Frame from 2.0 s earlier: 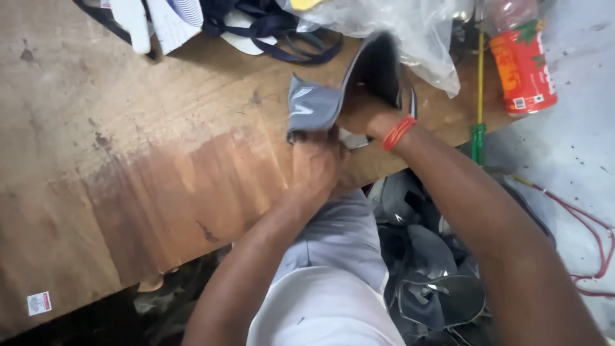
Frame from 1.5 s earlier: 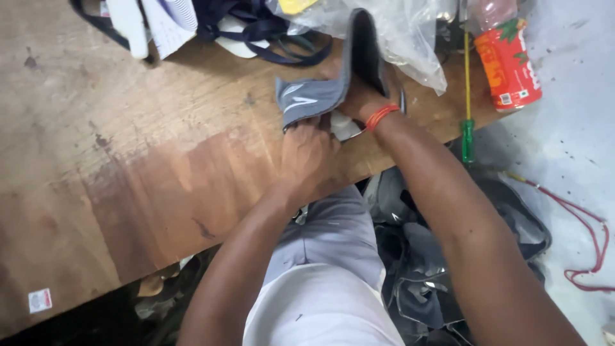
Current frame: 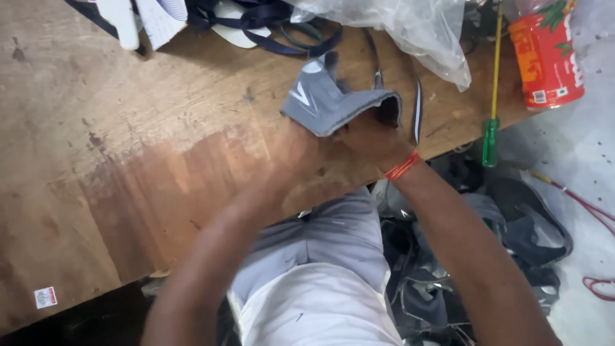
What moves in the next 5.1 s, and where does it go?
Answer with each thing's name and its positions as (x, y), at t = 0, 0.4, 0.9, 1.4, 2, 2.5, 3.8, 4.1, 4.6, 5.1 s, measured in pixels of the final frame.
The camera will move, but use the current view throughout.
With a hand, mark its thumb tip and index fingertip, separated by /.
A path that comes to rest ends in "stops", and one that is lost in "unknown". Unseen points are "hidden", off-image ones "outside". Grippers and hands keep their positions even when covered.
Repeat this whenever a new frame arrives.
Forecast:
gray shoe upper with white logo: (336, 101) (322, 81) (318, 103) (327, 100) (320, 114) (326, 111) (336, 109) (276, 110) (274, 130) (292, 126)
left hand: (338, 136)/(350, 104) (305, 121)/(311, 114) (307, 160)/(314, 135) (321, 104)/(318, 88) (308, 145)/(319, 119) (324, 137)/(324, 120) (353, 178)/(350, 176) (287, 130)/(290, 104) (285, 142)/(288, 110) (296, 152)/(292, 118)
right hand: (341, 124)/(333, 98) (347, 145)/(337, 132) (336, 138)/(327, 123) (347, 141)/(344, 127) (340, 145)/(334, 135) (344, 147)/(341, 135) (314, 142)/(310, 118) (313, 129)/(309, 113) (314, 140)/(311, 125) (331, 133)/(325, 119)

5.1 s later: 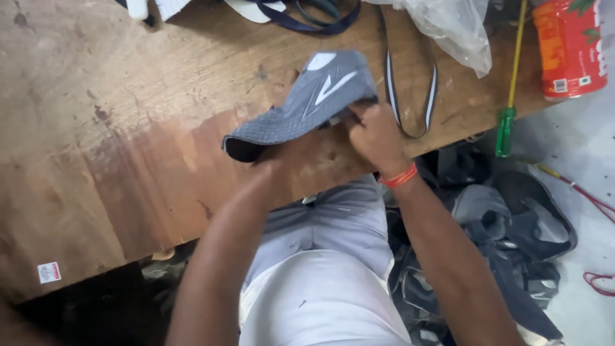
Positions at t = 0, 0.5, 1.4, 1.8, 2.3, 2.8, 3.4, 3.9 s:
gray shoe upper with white logo: (301, 106) (289, 92) (300, 116) (311, 123) (295, 119) (339, 103) (349, 104) (357, 93)
left hand: (303, 134)/(300, 98) (303, 143)/(298, 105) (312, 127)/(317, 104) (320, 156)/(319, 123) (330, 142)/(330, 114) (332, 138)/(317, 99) (316, 127)/(313, 109) (330, 106)/(331, 93)
right hand: (342, 115)/(336, 100) (341, 114)/(335, 105) (316, 162)/(319, 130) (313, 137)/(307, 119) (342, 103)/(312, 72) (333, 159)/(320, 134) (347, 118)/(337, 98) (336, 107)/(342, 81)

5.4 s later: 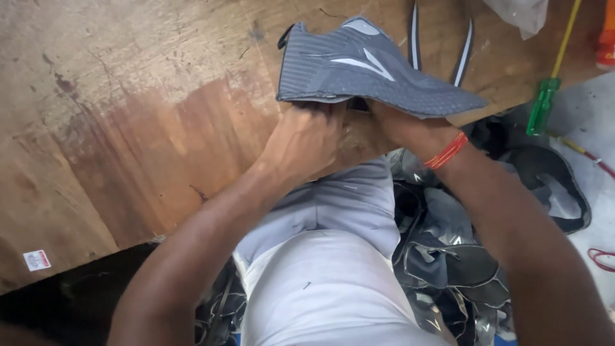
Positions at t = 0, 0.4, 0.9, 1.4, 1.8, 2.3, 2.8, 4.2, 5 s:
gray shoe upper with white logo: (365, 72) (360, 72) (378, 74) (353, 69) (309, 54) (393, 76) (394, 105) (437, 114) hidden
left hand: (339, 132)/(334, 107) (357, 136)/(337, 91) (360, 164)/(351, 122) (271, 68)/(281, 10) (249, 104)/(225, 32) (353, 184)/(340, 136) (382, 202)/(375, 170) (404, 218)/(425, 196) (273, 160)/(277, 148)
right hand: (367, 92)/(357, 66) (353, 125)/(344, 108) (352, 106)/(345, 85) (307, 115)/(299, 83) (278, 135)/(278, 97) (418, 134)/(415, 94) (461, 137)/(400, 114) (496, 134)/(448, 154) (593, 47)/outside

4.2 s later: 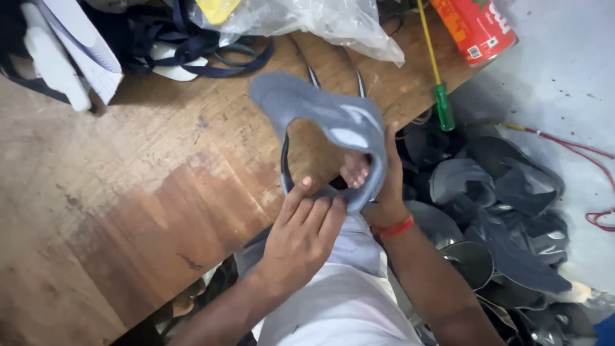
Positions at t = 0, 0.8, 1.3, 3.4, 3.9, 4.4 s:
plastic bottle with orange-red label: (473, 21) (473, 21) outside outside stops
left hand: (334, 222)/(341, 198) (233, 208)/(236, 198) (227, 202)/(227, 193) outside unknown
right hand: (392, 128)/(361, 157) (458, 34)/outside (479, 23)/outside (283, 130)/(284, 123) unknown

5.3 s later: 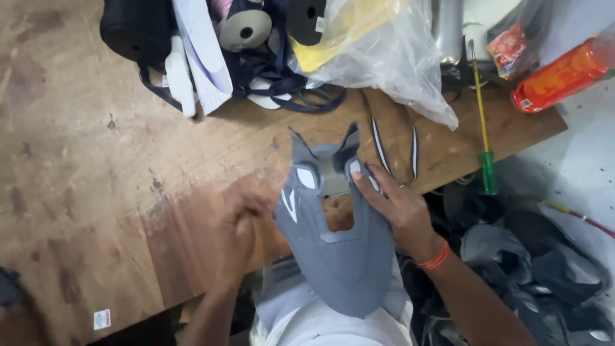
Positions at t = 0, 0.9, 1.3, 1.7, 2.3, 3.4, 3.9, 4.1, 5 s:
gray shoe upper with white logo: (334, 226) (332, 242) (314, 159) (319, 144) (336, 134) (326, 139) (345, 120) (332, 125) (336, 162)
left hand: (253, 219)/(263, 211) (307, 144)/(311, 129) (335, 185)/(327, 168) (325, 170)/(317, 143) (321, 155)/(321, 152) (339, 177)/(341, 165) (339, 176)/(331, 149) (338, 178)/(332, 154) (331, 184)/(336, 152)
right hand: (380, 199)/(358, 174) (359, 206)/(333, 191) (354, 167)/(340, 156) (298, 179)/(291, 162) (337, 163)/(338, 148) (330, 166)/(331, 164) (341, 139)/(342, 135) (340, 159)/(343, 155) (333, 173)/(327, 147)

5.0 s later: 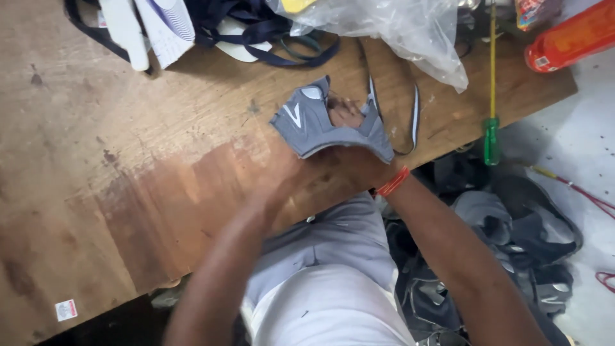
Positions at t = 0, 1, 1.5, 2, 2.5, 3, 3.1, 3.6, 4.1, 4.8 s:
gray shoe upper with white logo: (329, 123) (321, 89) (318, 104) (326, 107) (321, 119) (322, 94) (321, 104) (330, 122) (335, 114) (335, 106)
left hand: (327, 149)/(333, 112) (312, 125)/(318, 113) (306, 146)/(312, 128) (324, 111)/(314, 66) (320, 115)/(325, 103) (318, 107)/(323, 107) (321, 117)/(320, 111) (332, 163)/(346, 125) (330, 172)/(330, 158) (337, 176)/(336, 170)
right hand: (327, 136)/(320, 106) (347, 144)/(339, 137) (337, 138)/(330, 127) (341, 127)/(336, 108) (335, 145)/(333, 115) (343, 139)/(332, 119) (342, 135)/(333, 117) (345, 135)/(328, 109) (354, 121)/(348, 110) (302, 151)/(300, 129)

